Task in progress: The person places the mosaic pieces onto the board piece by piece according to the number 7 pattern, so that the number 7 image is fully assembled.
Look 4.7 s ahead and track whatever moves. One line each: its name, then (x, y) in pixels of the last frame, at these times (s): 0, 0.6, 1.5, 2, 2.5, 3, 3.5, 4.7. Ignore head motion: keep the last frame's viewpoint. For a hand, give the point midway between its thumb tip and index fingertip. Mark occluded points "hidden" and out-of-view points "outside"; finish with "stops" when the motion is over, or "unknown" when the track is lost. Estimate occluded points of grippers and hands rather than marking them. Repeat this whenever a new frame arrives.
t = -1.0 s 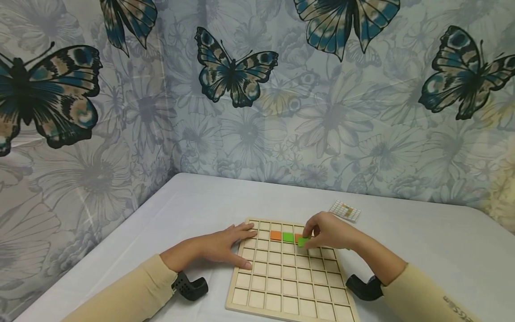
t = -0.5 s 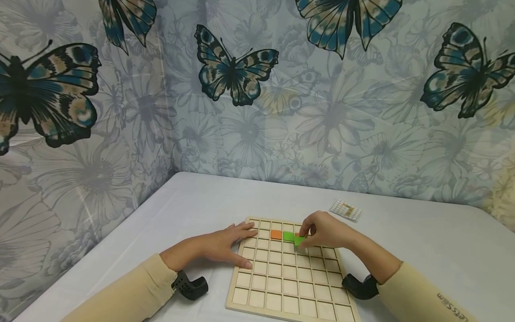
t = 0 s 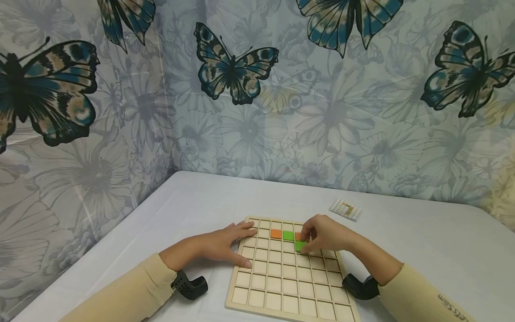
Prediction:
right hand: (308, 250) (308, 251) (317, 242) (339, 244) (359, 246) (367, 246) (369, 250) (370, 249)

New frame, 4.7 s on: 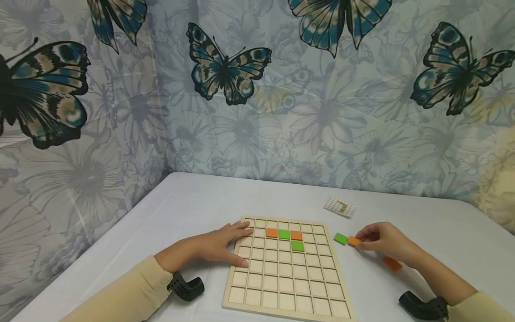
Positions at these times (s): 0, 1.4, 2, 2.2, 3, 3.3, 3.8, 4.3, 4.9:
orange square tile: (354, 241) (333, 237) (315, 242) (311, 244) (299, 255) stops
right hand: (364, 245) (341, 241) (323, 246) (319, 247) (308, 258) (307, 258) (306, 259) (307, 256) (321, 242)

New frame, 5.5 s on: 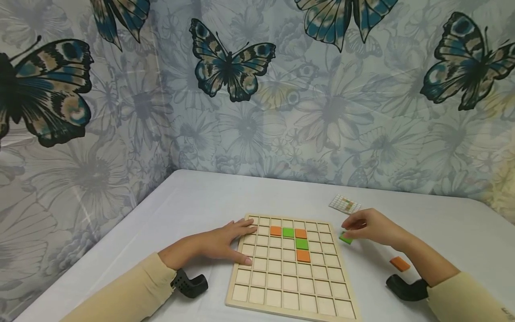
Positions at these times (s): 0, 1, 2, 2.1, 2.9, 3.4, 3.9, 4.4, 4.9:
green square tile: (346, 239) (346, 237) (346, 234) (344, 233) (328, 239) (318, 244) (307, 252) (304, 261) (303, 264)
right hand: (349, 235) (353, 241) (355, 239) (353, 237) (337, 242) (327, 248) (315, 256) (311, 265) (312, 268)

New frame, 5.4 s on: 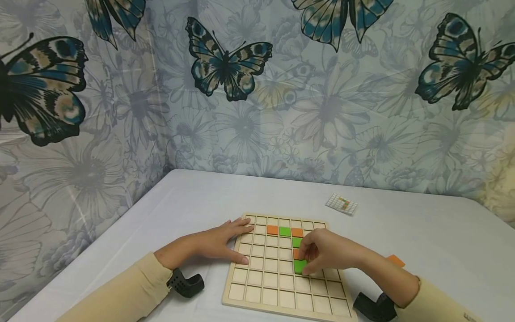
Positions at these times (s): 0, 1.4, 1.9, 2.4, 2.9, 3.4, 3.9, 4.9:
right hand: (309, 270) (324, 261) (354, 257) (384, 253) (407, 259) (407, 264) stops

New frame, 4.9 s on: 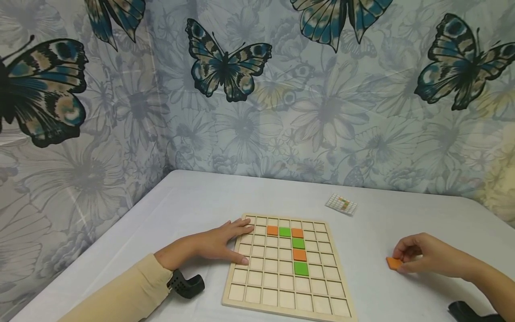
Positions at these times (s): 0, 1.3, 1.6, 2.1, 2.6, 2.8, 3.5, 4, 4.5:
orange square tile: (394, 263) (356, 251) (345, 253) (326, 262) (313, 267) (308, 271) (303, 282) (302, 282) hidden
right hand: (405, 265) (366, 257) (353, 257) (334, 266) (319, 272) (314, 275) (309, 285) (308, 287) unknown

